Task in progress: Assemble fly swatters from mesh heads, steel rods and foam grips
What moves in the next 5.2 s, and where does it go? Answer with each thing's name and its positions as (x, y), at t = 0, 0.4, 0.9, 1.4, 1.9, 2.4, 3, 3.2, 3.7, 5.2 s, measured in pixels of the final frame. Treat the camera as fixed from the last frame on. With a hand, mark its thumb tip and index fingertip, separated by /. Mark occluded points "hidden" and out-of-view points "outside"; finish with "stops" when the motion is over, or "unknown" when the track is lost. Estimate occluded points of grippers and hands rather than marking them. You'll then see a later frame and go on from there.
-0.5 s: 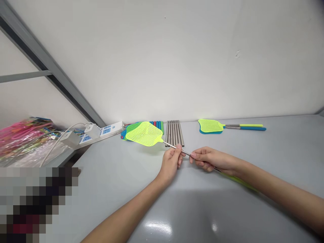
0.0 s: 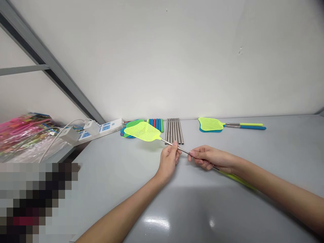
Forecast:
neon yellow fly swatter with steel rod: (182, 151) (181, 150) (181, 149) (180, 149) (179, 149) (174, 161) (173, 160) (174, 160) (174, 160) (172, 160)
left hand: (178, 142)/(180, 154) (175, 140)/(178, 153) (172, 139)/(176, 151) (170, 139)/(174, 150) (172, 139)/(176, 150) (193, 159)/(197, 177) (191, 158)/(186, 169) (191, 157)/(187, 170) (192, 157)/(191, 172) (193, 155)/(190, 170)
right hand: (190, 153)/(191, 162) (190, 152)/(193, 162) (190, 152)/(194, 162) (193, 154)/(196, 164) (195, 156)/(197, 165) (197, 166)/(206, 176) (193, 163)/(210, 169) (194, 161)/(212, 171) (197, 163)/(204, 173) (200, 160)/(205, 169)

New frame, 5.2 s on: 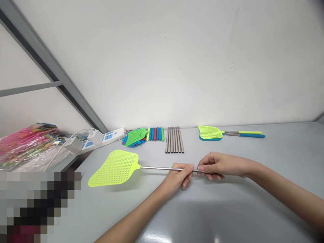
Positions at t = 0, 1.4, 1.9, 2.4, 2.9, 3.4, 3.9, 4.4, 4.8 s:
left hand: (193, 164)/(190, 180) (192, 165)/(189, 186) (192, 165)/(189, 187) (190, 161)/(187, 181) (190, 160)/(185, 179) (192, 163)/(187, 183) (192, 163)/(186, 182) (192, 162)/(186, 181) (189, 160)/(185, 179)
right hand: (200, 169)/(205, 179) (193, 177)/(199, 189) (192, 177)/(193, 188) (195, 171)/(197, 183) (196, 172)/(201, 184) (195, 174)/(202, 184) (191, 173)/(203, 185) (194, 176)/(197, 190) (192, 173)/(191, 187)

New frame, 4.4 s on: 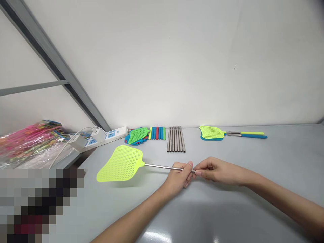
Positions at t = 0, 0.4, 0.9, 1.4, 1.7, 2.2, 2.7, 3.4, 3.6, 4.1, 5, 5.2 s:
neon yellow fly swatter with steel rod: (174, 168) (173, 165) (172, 163) (171, 165) (170, 161) (170, 165) (171, 167) (171, 165) (172, 166) (171, 169) (172, 167) (172, 165)
left hand: (193, 161)/(187, 180) (191, 159)/(186, 178) (188, 157)/(184, 175) (189, 158)/(185, 176) (182, 154)/(180, 171) (188, 157)/(184, 175) (194, 163)/(189, 184) (193, 163)/(191, 181) (194, 164)/(192, 181) (194, 164)/(190, 181) stops
right hand: (195, 174)/(198, 188) (193, 171)/(192, 185) (196, 171)/(198, 180) (194, 172)/(198, 183) (198, 171)/(201, 181) (196, 171)/(198, 182) (196, 176)/(204, 185) (198, 177)/(203, 185) (199, 176)/(207, 186) (197, 176)/(202, 185) stops

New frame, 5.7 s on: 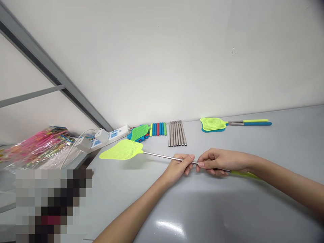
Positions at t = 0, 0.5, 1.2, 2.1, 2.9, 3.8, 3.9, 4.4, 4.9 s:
neon yellow fly swatter with steel rod: (173, 158) (170, 154) (168, 163) (166, 160) stops
left hand: (194, 155)/(190, 171) (186, 150)/(188, 170) (195, 167)/(194, 172) (196, 165)/(187, 170) (196, 166)/(185, 169) (199, 169)/(187, 168) (198, 167)/(187, 168) (194, 165)/(194, 169) (196, 165)/(191, 167)
right hand: (200, 166)/(206, 175) (200, 160)/(203, 170) (198, 167)/(205, 175) (196, 165)/(206, 173) (197, 165)/(206, 174) (197, 163)/(208, 172) (197, 163)/(207, 172) (197, 164)/(197, 173) (197, 162)/(207, 171)

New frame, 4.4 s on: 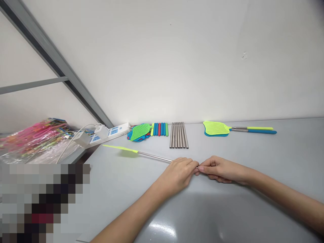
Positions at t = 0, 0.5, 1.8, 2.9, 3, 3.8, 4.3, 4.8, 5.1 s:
left hand: (196, 170)/(196, 174) (199, 170)/(193, 172) (199, 167)/(186, 172) (201, 171)/(190, 167) (201, 170)/(189, 168) (194, 167)/(190, 171) (198, 172)/(192, 175) stops
right hand: (199, 169)/(198, 178) (200, 167)/(210, 177) (200, 165)/(206, 175) (199, 166)/(207, 176) (200, 166)/(208, 176) (199, 166)/(204, 177) (198, 168)/(203, 181) stops

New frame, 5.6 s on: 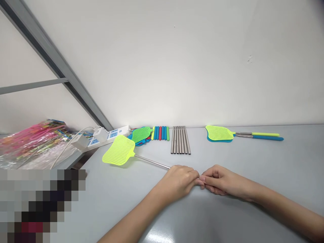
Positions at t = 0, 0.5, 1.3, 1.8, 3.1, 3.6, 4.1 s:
left hand: (202, 182)/(193, 185) (201, 180)/(192, 185) (198, 177)/(190, 182) (195, 176)/(186, 180) (195, 177)/(184, 179) (195, 178)/(183, 180) (204, 186)/(195, 188)
right hand: (200, 179)/(207, 191) (201, 179)/(206, 192) (201, 178)/(205, 192) (201, 180)/(205, 191) (204, 179)/(202, 190) (204, 181)/(208, 193) (204, 184)/(209, 195)

